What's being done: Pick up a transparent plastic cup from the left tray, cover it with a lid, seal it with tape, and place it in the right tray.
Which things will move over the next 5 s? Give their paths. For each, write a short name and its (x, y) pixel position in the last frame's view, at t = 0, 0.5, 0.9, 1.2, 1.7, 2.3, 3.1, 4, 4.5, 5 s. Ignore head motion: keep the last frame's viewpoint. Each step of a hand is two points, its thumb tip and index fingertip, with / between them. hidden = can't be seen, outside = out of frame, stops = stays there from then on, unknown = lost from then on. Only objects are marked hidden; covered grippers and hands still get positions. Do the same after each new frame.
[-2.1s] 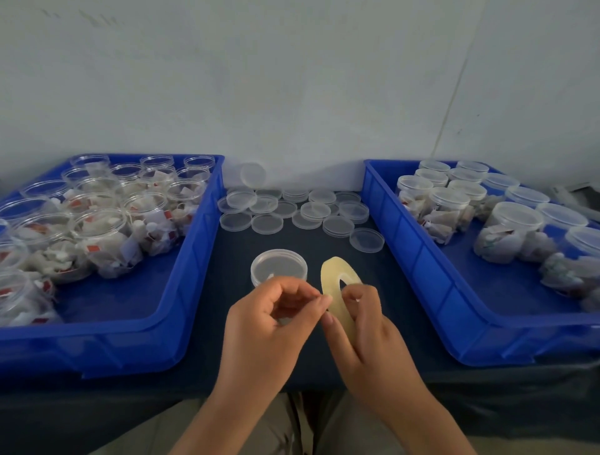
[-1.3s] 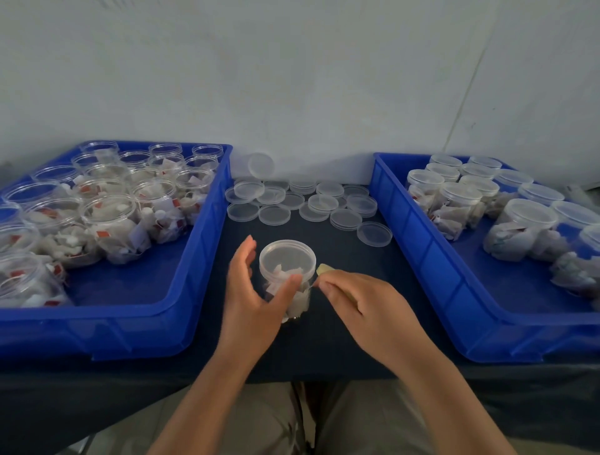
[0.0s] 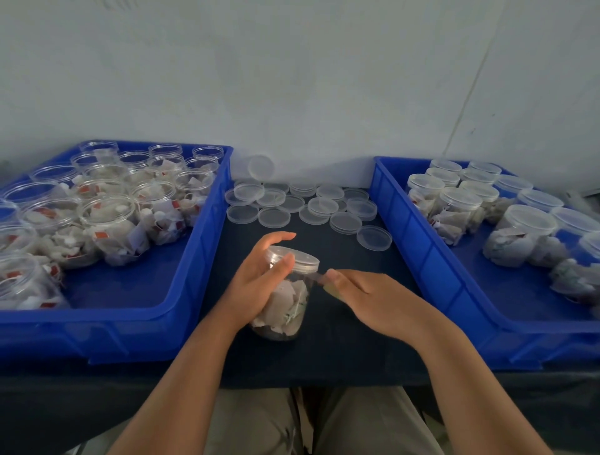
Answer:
lidded clear plastic cup of tea bags: (285, 294) (285, 303) (290, 300) (281, 297) (282, 304) (283, 294) (283, 303) (274, 307) (291, 345) (291, 321)
yellowish tape roll: (333, 288) (330, 288) (327, 289) (326, 289) (325, 286) (324, 282) (331, 284) (325, 283) (333, 277) (342, 271)
left hand: (295, 256)/(298, 236) (282, 251)/(299, 246) (301, 258)/(283, 239) (297, 251)/(276, 239) (281, 247)/(300, 256) (303, 257)/(274, 237) (283, 247)/(284, 239) (278, 246)/(301, 260) (292, 270)/(301, 287) (317, 295)/(296, 264)
right hand: (328, 269)/(317, 270) (317, 271)/(309, 249) (316, 274)/(309, 259) (306, 295)/(309, 261) (317, 277)/(304, 252) (311, 289)/(310, 253) (316, 283)/(305, 256) (311, 284)/(298, 252) (309, 288)/(300, 291) (315, 282)/(309, 257)

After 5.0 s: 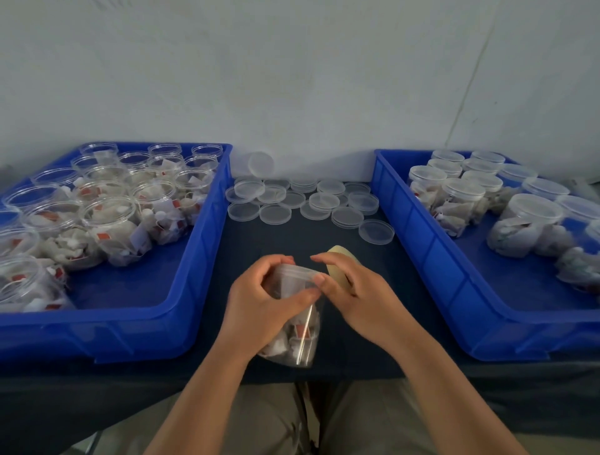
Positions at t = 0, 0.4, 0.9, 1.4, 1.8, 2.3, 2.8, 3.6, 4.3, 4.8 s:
lidded clear plastic cup of tea bags: (292, 317) (285, 304) (285, 303) (273, 299) (277, 295) (288, 285) (271, 265) (288, 297) (287, 305) (324, 275)
yellowish tape roll: (343, 265) (336, 275) (350, 266) (335, 281) (321, 281) (356, 298) (383, 349) (358, 288) stops
left hand: (318, 290)/(297, 260) (293, 278)/(280, 254) (309, 267)/(281, 244) (270, 252)/(265, 249) (310, 291)/(280, 252) (312, 276)/(290, 248) (295, 251)/(271, 227) (284, 262)/(281, 257) (267, 247)/(286, 261) (251, 248)/(269, 229)
right hand: (316, 277)/(309, 253) (323, 271)/(309, 251) (311, 278)/(305, 267) (299, 304)/(296, 261) (304, 289)/(308, 276) (330, 315)/(329, 326) (336, 372)/(322, 341) (320, 281)/(328, 252) (302, 269)/(291, 252) (312, 286)/(320, 221)

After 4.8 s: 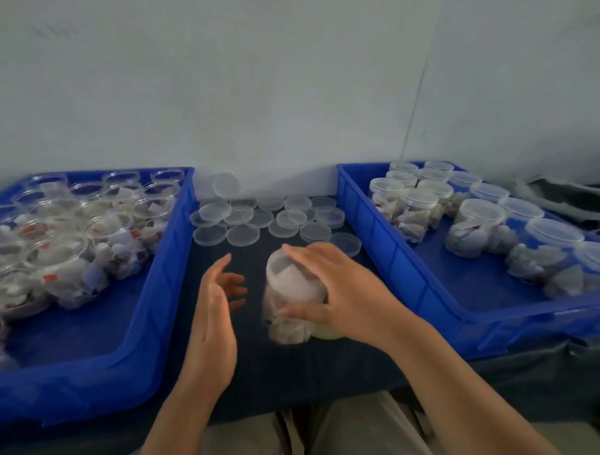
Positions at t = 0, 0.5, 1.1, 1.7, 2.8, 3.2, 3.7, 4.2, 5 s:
lidded clear plastic cup of tea bags: (292, 296) (425, 227) (395, 212) stops
clear plastic cup of red-tagged tea bags: (67, 271) (67, 271) (67, 271) (67, 271) (63, 276) (103, 178) (272, 299) (269, 298) (262, 308)
round translucent plastic lid: (243, 235) (243, 235) (243, 235) (243, 235) (243, 235) (243, 235) (243, 235) (243, 235) (230, 283)
left hand: (213, 278)/(232, 256) (248, 291)/(273, 304) (260, 295)/(277, 308) (255, 299)/(271, 307) (64, 274)/(45, 267) (131, 178)/(63, 186) (276, 287)/(258, 285) (257, 258)/(259, 251) (241, 258)/(236, 240)
right hand: (278, 312)/(283, 243) (413, 226)/(429, 207) (380, 219)/(398, 187) (299, 273)/(281, 300) (253, 324)/(268, 344) (249, 320)/(258, 330) (249, 332)/(281, 276) (244, 338)/(275, 274) (238, 343)/(268, 276)

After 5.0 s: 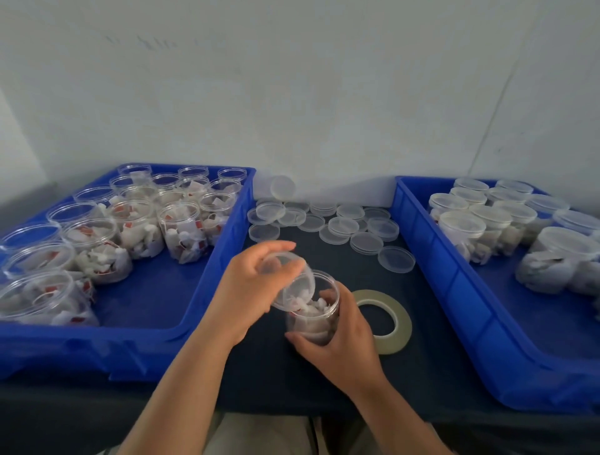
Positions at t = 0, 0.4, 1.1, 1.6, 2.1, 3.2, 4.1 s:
yellowish tape roll: (376, 321) (376, 321) (376, 321) (376, 321) (376, 321) (376, 321) (386, 314)
clear plastic cup of red-tagged tea bags: (312, 310) (317, 312) hidden hidden (322, 314) (322, 335) (322, 327)
round translucent plastic lid: (286, 281) (311, 282) (324, 278) (322, 287) (321, 297) (325, 303) (323, 297)
left hand: (299, 258)/(295, 240) (320, 270)/(316, 240) (366, 301)/(334, 274) (361, 300)/(351, 304) (343, 329)/(325, 266) (342, 305)/(347, 299) (374, 330)/(350, 272)
right hand: (286, 340)/(321, 279) (287, 335)/(319, 280) (297, 329)/(310, 297) (293, 335)/(303, 309) (293, 336)/(314, 291) (302, 365)/(331, 279) (421, 292)/(383, 318)

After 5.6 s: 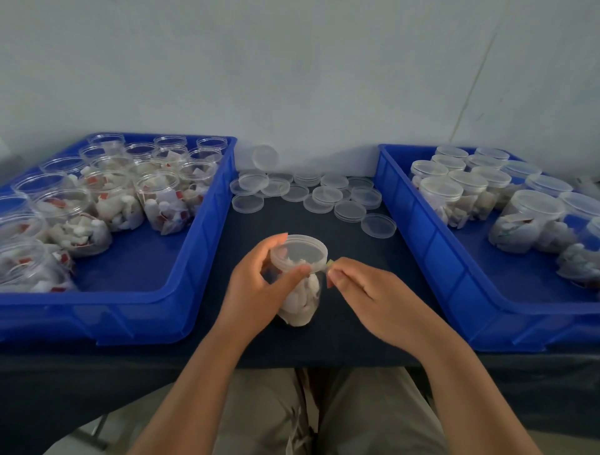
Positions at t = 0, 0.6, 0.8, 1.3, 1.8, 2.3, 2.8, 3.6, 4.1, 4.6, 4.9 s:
yellowish tape roll: (331, 266) hidden hidden hidden (343, 275) (338, 271) (334, 267) hidden hidden (329, 267) (335, 251)
clear plastic cup of red-tagged tea bags: (299, 281) (301, 281) (301, 281) (298, 279) (289, 281) (290, 293) (297, 293) (283, 292) (289, 286) (284, 288) (289, 291)
left hand: (311, 267)/(289, 231) (329, 264)/(304, 231) (322, 260)/(305, 230) (323, 261)/(301, 232) (303, 254)/(296, 235) (288, 242)/(300, 230) (310, 248)/(284, 230) (283, 237)/(304, 251) (325, 261)/(276, 229) (290, 230)/(302, 247) (279, 231)/(304, 254)
right hand: (331, 272)/(328, 289) (327, 262)/(322, 278) (321, 258)/(322, 279) (323, 261)/(319, 278) (326, 264)/(312, 266) (317, 254)/(305, 241) (309, 265)/(306, 245) (314, 263)/(303, 240) (316, 267)/(309, 246) (331, 262)/(320, 241) (327, 255)/(314, 246)

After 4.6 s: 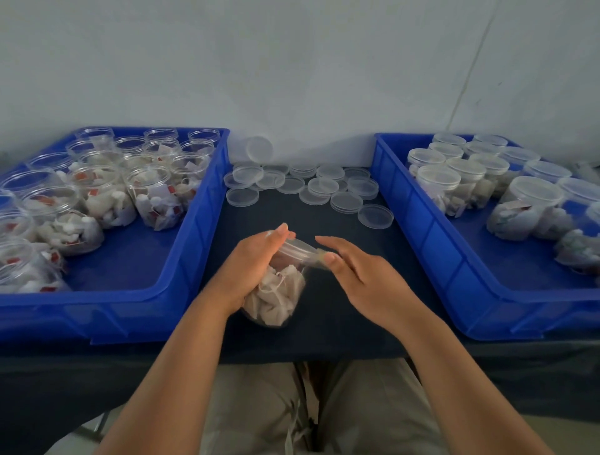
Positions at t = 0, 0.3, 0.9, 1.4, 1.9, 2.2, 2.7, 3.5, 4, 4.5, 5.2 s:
yellowish tape roll: (325, 260) (330, 243) (346, 247) (334, 237) (340, 238) (334, 260) (325, 239) (345, 238) (337, 245) (336, 239) (335, 264)
clear plastic cup of red-tagged tea bags: (279, 282) (284, 285) (280, 280) (285, 284) (295, 283) (285, 278) (276, 283) (288, 289) (277, 284) (286, 279) (276, 271)
round translucent plastic lid: (296, 250) (292, 249) (285, 244) (288, 246) (293, 246) (290, 242) (287, 247) (290, 252) (283, 247) (287, 244) (279, 237)
left hand: (284, 222)/(298, 240) (273, 224)/(299, 247) (296, 232)/(276, 223) (275, 228)/(302, 250) (319, 240)/(287, 224) (287, 222)/(290, 235) (269, 223)/(299, 237) (317, 259)/(287, 238) (273, 239)/(274, 231) (316, 257)/(283, 221) (299, 241)/(278, 226)
right hand: (327, 254)/(316, 234) (322, 248)/(310, 238) (320, 248)/(310, 230) (318, 238)/(305, 240) (321, 240)/(313, 239) (323, 260)/(317, 231) (310, 250)/(303, 230) (315, 245)/(306, 233) (319, 255)/(310, 232) (307, 256)/(307, 240) (314, 265)/(315, 262)

